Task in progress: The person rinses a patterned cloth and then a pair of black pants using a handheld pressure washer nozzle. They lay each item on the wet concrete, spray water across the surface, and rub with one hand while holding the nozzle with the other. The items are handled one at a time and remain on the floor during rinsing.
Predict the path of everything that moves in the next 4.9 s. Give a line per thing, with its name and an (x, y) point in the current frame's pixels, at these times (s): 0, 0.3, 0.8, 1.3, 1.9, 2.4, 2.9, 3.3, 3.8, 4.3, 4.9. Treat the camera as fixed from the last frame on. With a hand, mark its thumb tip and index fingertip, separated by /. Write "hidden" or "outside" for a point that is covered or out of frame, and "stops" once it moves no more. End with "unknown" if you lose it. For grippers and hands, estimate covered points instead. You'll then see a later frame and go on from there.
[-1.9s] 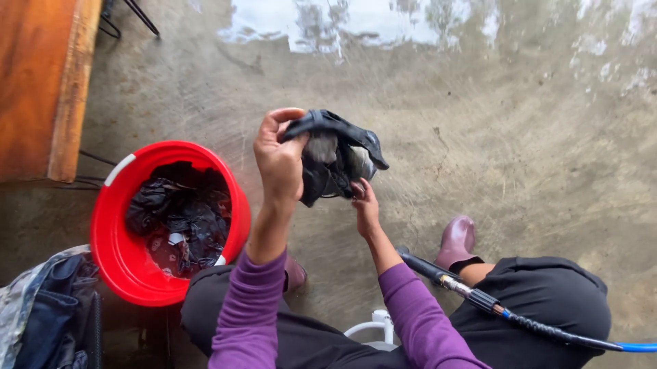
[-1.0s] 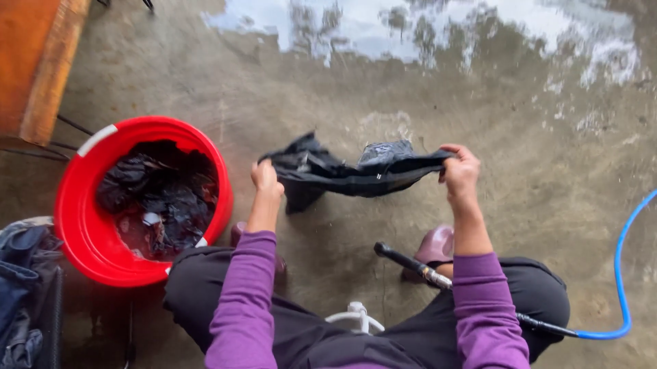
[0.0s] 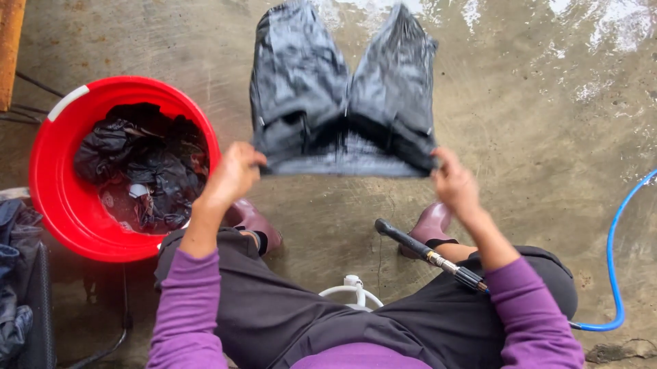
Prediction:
black short pants: (344, 115) (328, 154) (321, 154) (342, 150) (341, 153) (342, 151) (335, 143) (317, 154) stops
black pressure washer gun with blue hose: (411, 242) (398, 238) (468, 180) (514, 209) (535, 221) (563, 224) (462, 219) (394, 232) (404, 241) (401, 243) (418, 241)
left hand: (251, 172)/(258, 161) (265, 183)/(269, 157) (303, 176)/(304, 164) (361, 204)/(362, 207) (366, 191)/(371, 190) (361, 187)/(358, 189) (332, 172)/(323, 166) (241, 93)/(214, 76) (221, 114)/(213, 104) (193, 114)/(181, 107) (202, 107)/(184, 99)
right hand: (434, 175)/(435, 151) (391, 253)/(395, 230) (474, 214)/(481, 207) (531, 258)/(539, 256) (544, 267)/(558, 266) (569, 269)/(582, 283) (491, 248)/(496, 234) (419, 254)/(428, 240) (431, 263)/(443, 251) (425, 262)/(436, 249) (441, 260)/(452, 246)

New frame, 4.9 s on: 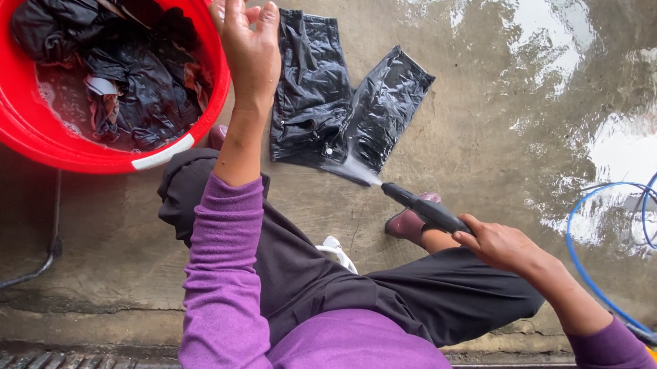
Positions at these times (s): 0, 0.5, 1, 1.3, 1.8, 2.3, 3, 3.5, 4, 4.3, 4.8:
black pressure washer gun with blue hose: (435, 214) (482, 191) (477, 185) (479, 179) (478, 158) (439, 184) (451, 202) (462, 201) (491, 169) (488, 160) (454, 161)
right hand: (455, 235)/(460, 225) (496, 198)/(494, 210) (487, 196)/(488, 210) (487, 191)/(487, 203) (486, 173)/(482, 185) (453, 193)/(453, 203) (460, 211)/(464, 219) (476, 210)/(477, 217) (501, 181)/(498, 193) (498, 173)/(495, 187) (468, 169)/(468, 181)

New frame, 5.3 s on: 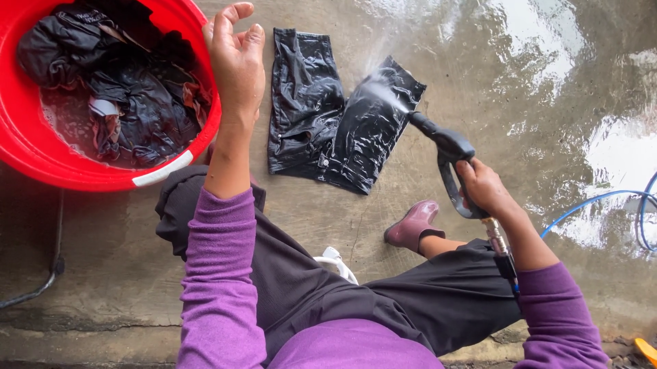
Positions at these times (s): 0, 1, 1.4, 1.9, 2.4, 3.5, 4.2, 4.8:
black pressure washer gun with blue hose: (454, 150) (461, 182) (406, 209) (403, 219) (402, 222) (485, 161) (445, 136) (382, 185)
right hand: (460, 164)/(458, 178) (468, 192)/(467, 202) (424, 229)/(434, 230) (418, 240)/(426, 232) (421, 243)/(422, 231) (489, 173)/(487, 187) (452, 150)/(451, 163) (397, 205)/(412, 200)

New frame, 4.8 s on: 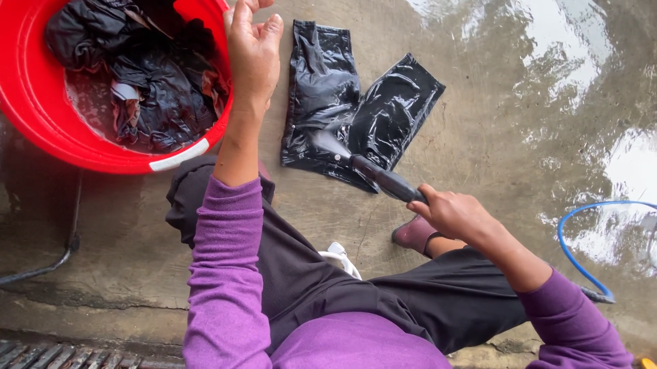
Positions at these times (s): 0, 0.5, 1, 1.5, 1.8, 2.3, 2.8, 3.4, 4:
black pressure washer gun with blue hose: (396, 184) (380, 206) (399, 213) (395, 217) (392, 210) (427, 183) (439, 166) (413, 160) (404, 142)
right hand: (410, 206)/(425, 202) (400, 232)/(415, 221) (416, 234)/(430, 226) (413, 238)/(429, 233) (416, 233)/(427, 227) (442, 196)/(444, 198) (449, 177)/(452, 188) (426, 166)/(429, 171) (417, 148)/(422, 159)

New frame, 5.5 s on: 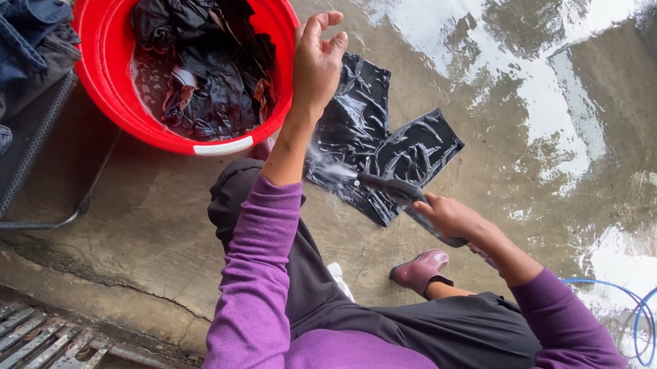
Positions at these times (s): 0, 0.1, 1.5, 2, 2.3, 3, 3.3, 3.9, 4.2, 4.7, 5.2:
black pressure washer gun with blue hose: (404, 195) (413, 195) (494, 175) (489, 174) (464, 181) (447, 161) (439, 161) (412, 170) (414, 172) (402, 211) (408, 243)
left hand: (342, 35)/(341, 19) (344, 36)/(343, 19) (342, 168)/(347, 164) (347, 175)/(350, 175) (361, 202)/(364, 201) (346, 214)/(349, 199) (345, 204)/(343, 193) (326, 193)/(324, 188) (324, 196)/(321, 188) (315, 195)/(312, 188) (307, 185)/(312, 195)
right hand: (415, 203)/(420, 210) (421, 204)/(428, 211) (513, 187)/(515, 205) (505, 190)/(509, 206) (482, 196)/(487, 203) (454, 179)/(459, 184) (445, 180)/(448, 183) (421, 186)/(426, 188) (424, 193)/(429, 195) (423, 231)/(430, 234) (427, 268)/(435, 261)

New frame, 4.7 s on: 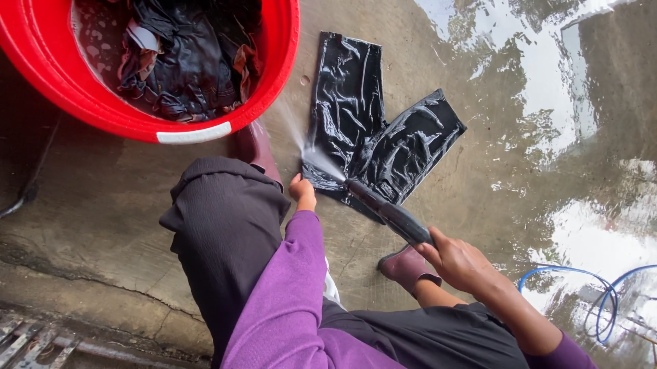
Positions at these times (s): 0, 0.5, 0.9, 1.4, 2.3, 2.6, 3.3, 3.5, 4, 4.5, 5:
black short pants: (375, 133) (377, 134) (379, 132) (376, 133) (388, 140) (386, 139) (382, 154) (382, 155) (382, 164) stops
black pressure washer gun with blue hose: (400, 219) (403, 255) (408, 260) (462, 247) (474, 221) (441, 225) (436, 184) (439, 178) (432, 203) (451, 174) (464, 171)
left hand: (302, 179)/(300, 171) (294, 168)/(299, 179) (292, 166)/(299, 177) (310, 176)/(301, 167) (341, 184)/(345, 173) (345, 186)/(343, 182) (356, 221)/(354, 211) (355, 227)/(352, 214) (358, 242)/(357, 228) (354, 211)/(342, 212) (327, 119)/(315, 110)
right hand: (422, 246)/(428, 247) (423, 286)/(432, 275) (429, 292)/(438, 290) (476, 268)/(477, 270) (492, 248)/(490, 245) (456, 246)/(464, 253) (446, 203)/(453, 208) (446, 204)/(454, 209) (446, 222)/(449, 224) (460, 193)/(462, 205) (480, 193)/(478, 204)

